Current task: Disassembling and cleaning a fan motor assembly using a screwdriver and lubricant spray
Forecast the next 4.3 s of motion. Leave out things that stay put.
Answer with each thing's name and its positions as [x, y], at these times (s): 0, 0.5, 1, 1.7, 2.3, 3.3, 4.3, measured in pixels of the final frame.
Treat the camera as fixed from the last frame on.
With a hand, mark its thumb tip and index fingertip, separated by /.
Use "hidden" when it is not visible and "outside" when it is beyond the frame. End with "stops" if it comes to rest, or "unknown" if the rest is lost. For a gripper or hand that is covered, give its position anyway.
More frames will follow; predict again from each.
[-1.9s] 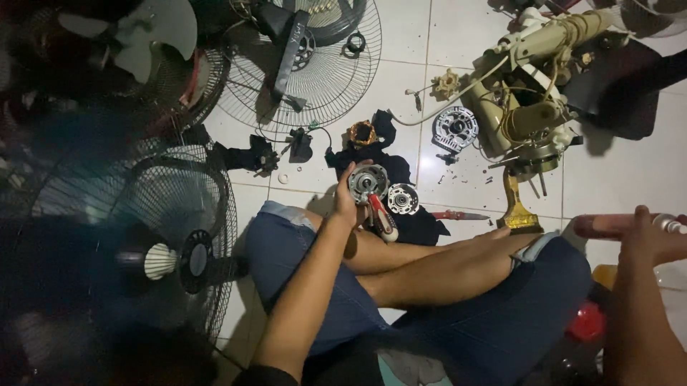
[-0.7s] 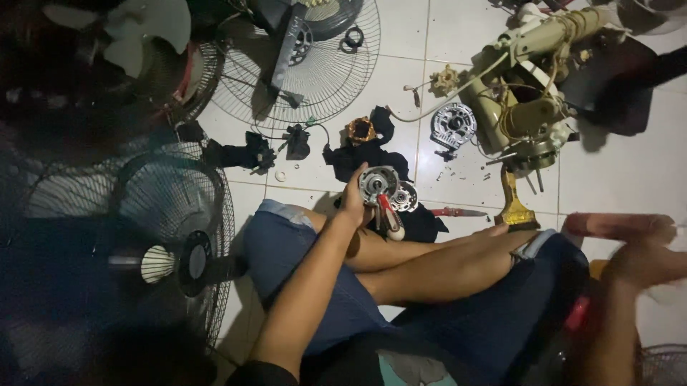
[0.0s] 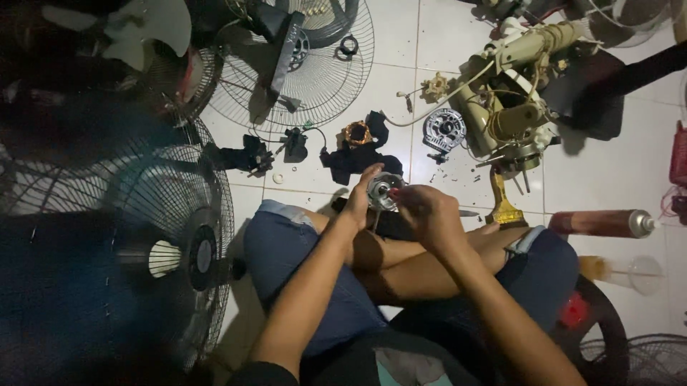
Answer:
red and white screwdriver: [399, 195] [399, 193] [386, 202] [405, 205] [410, 210] [399, 224] [413, 213]
left hand: [377, 169]/[383, 165] [383, 170]/[382, 170] [367, 162]/[375, 166] [371, 168]/[376, 170] [365, 167]/[373, 167] [369, 170]/[381, 168] [387, 182]/[391, 183]
right hand: [395, 211]/[393, 199] [397, 204]/[395, 192] [386, 221]/[384, 206] [407, 222]/[411, 206] [416, 225]/[425, 213] [394, 238]/[399, 215] [424, 233]/[412, 210]

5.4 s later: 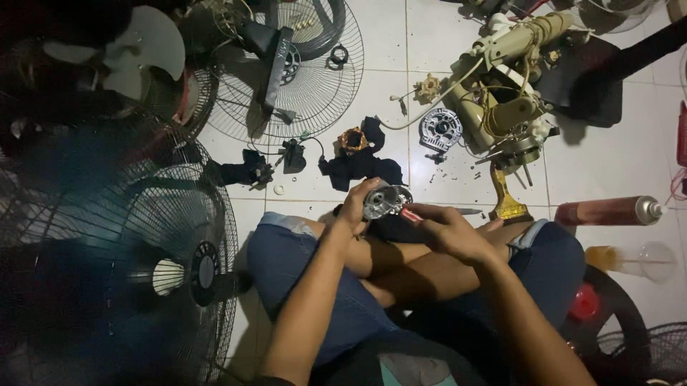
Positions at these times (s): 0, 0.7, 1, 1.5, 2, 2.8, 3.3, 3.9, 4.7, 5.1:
red and white screwdriver: [411, 217] [384, 216] [398, 222] [398, 211] [397, 222] [377, 234] [388, 189] [386, 206] [378, 214] [383, 214]
left hand: [377, 180]/[384, 185] [369, 175]/[375, 175] [367, 176]/[380, 178] [379, 183]/[385, 181] [368, 174]/[377, 179] [363, 174]/[370, 181] [381, 181]/[383, 189] [366, 173]/[372, 178] [367, 173]/[381, 177] [381, 184]/[389, 194]
right hand: [418, 224]/[403, 207] [388, 246]/[386, 213] [401, 238]/[396, 211] [399, 228]/[398, 212] [405, 248]/[397, 229] [363, 249]/[369, 232] [389, 198]/[391, 187] [386, 236]/[386, 235] [376, 255]/[370, 246] [371, 197]/[380, 194]

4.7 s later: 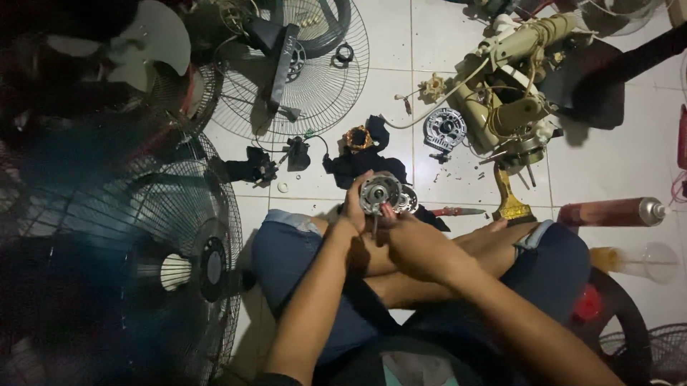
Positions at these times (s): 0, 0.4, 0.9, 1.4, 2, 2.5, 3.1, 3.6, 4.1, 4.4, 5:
red and white screwdriver: [388, 211] [392, 211] [398, 211] hidden hidden [402, 204] hidden hidden hidden hidden hidden
left hand: [374, 170]/[388, 174] [387, 182]/[395, 192] [377, 173]/[391, 175] [377, 182]/[388, 179] [380, 180]/[394, 187] [380, 172]/[393, 176] [393, 196]/[394, 178] [370, 213]/[373, 195] [375, 177]/[380, 163] [369, 172]/[377, 161] [374, 175]/[377, 164]
right hand: [386, 252]/[380, 243] [381, 194]/[390, 191] [406, 245]/[393, 237] [364, 226]/[363, 220] [386, 201]/[383, 194] [404, 231]/[397, 229] [376, 214]/[366, 191] [363, 234]/[352, 221] [375, 218]/[371, 184] [368, 236]/[365, 202] [386, 171]/[394, 134]

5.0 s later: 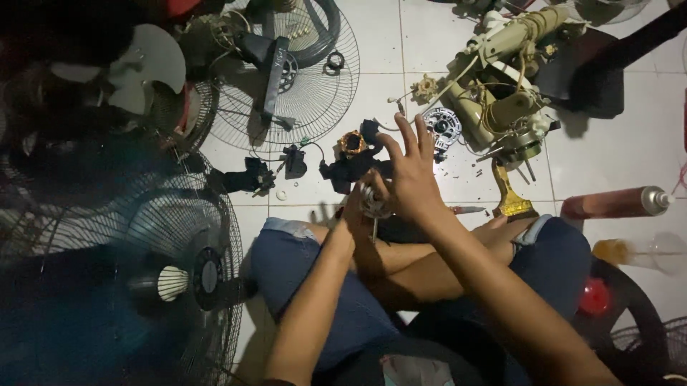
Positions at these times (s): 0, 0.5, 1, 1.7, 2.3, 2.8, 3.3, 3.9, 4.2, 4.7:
silver motor end housing with pin: [372, 200] [366, 200] [377, 202] [378, 200] [375, 196] [369, 195] [371, 196] [373, 197] [373, 196] [358, 187]
red and white screwdriver: hidden hidden [381, 215] [388, 199] [388, 196] [381, 193] [380, 188] [380, 211] [386, 220] [449, 214]
left hand: [368, 178]/[372, 167] [368, 180]/[372, 172] [372, 180]/[371, 171] [369, 179]/[374, 177] [362, 176]/[370, 176] [356, 176]/[367, 176] [357, 175]/[368, 173] [361, 176]/[377, 173] [370, 182]/[370, 169] [341, 172]/[364, 170]
right hand: [375, 173]/[379, 137] [364, 226]/[358, 197] [362, 243]/[358, 235] [399, 210]/[389, 203] [400, 211]/[392, 198] [388, 207]/[384, 186] [382, 187]/[386, 163] [371, 233]/[383, 213] [382, 233]/[388, 213] [450, 227]/[451, 206]

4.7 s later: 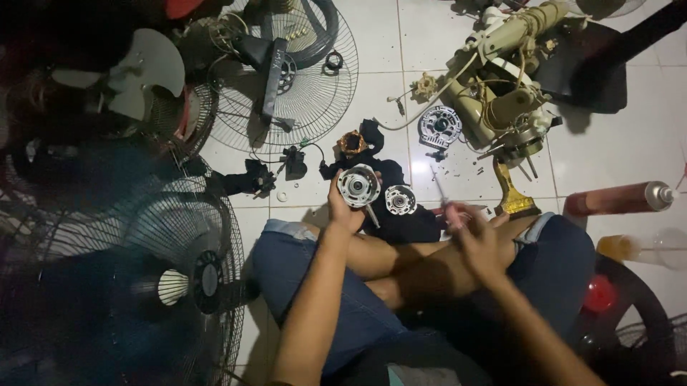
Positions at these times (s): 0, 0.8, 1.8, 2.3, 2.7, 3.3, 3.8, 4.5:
red and white screwdriver: [450, 211] [398, 213] [446, 175] [417, 183] [427, 197] stops
black cleaning rag: [412, 226] [412, 226] [412, 226] [412, 226] [412, 226] [434, 234] [422, 252] [365, 226]
left hand: [340, 171]/[364, 169] [354, 174]/[369, 171] [341, 172]/[363, 171] [343, 173]/[361, 171] [362, 188]/[368, 175] [371, 186]/[365, 179] [354, 177]/[364, 176] [351, 169]/[371, 168]
right hand: [451, 225]/[452, 204] [400, 224]/[395, 207] [442, 192]/[447, 183] [415, 194]/[422, 188] [392, 232]/[394, 227] [393, 238]/[397, 238] [408, 219]/[406, 216] [362, 199]/[354, 194]

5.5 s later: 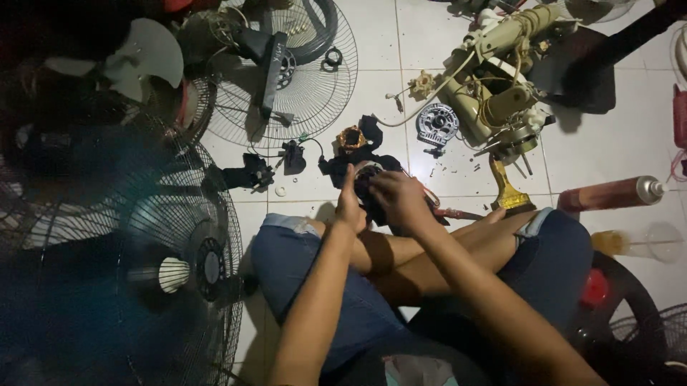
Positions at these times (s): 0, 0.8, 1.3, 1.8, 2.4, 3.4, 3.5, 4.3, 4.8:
silver motor end housing with pin: [367, 172] [370, 172] [371, 175] [368, 183] [387, 187] [364, 189] [366, 191] [369, 195] [364, 190]
black cleaning rag: [371, 193] [371, 194] [370, 196] [376, 205] [396, 209] [374, 188] [375, 186] [382, 195] [390, 191]
left hand: [349, 165]/[367, 160] [353, 164]/[369, 162] [355, 163]/[370, 159] [358, 167]/[368, 163] [365, 171]/[378, 160] [353, 170]/[372, 162] [355, 170]/[373, 164] [360, 173]/[378, 166] [353, 171]/[375, 162]
right hand: [375, 189]/[371, 177] [375, 187]/[376, 181] [370, 194]/[369, 186] [375, 193]/[371, 182] [406, 182]/[397, 182] [370, 193]/[371, 185] [371, 196]/[368, 185] [379, 196]/[380, 188] [390, 189]/[389, 180]

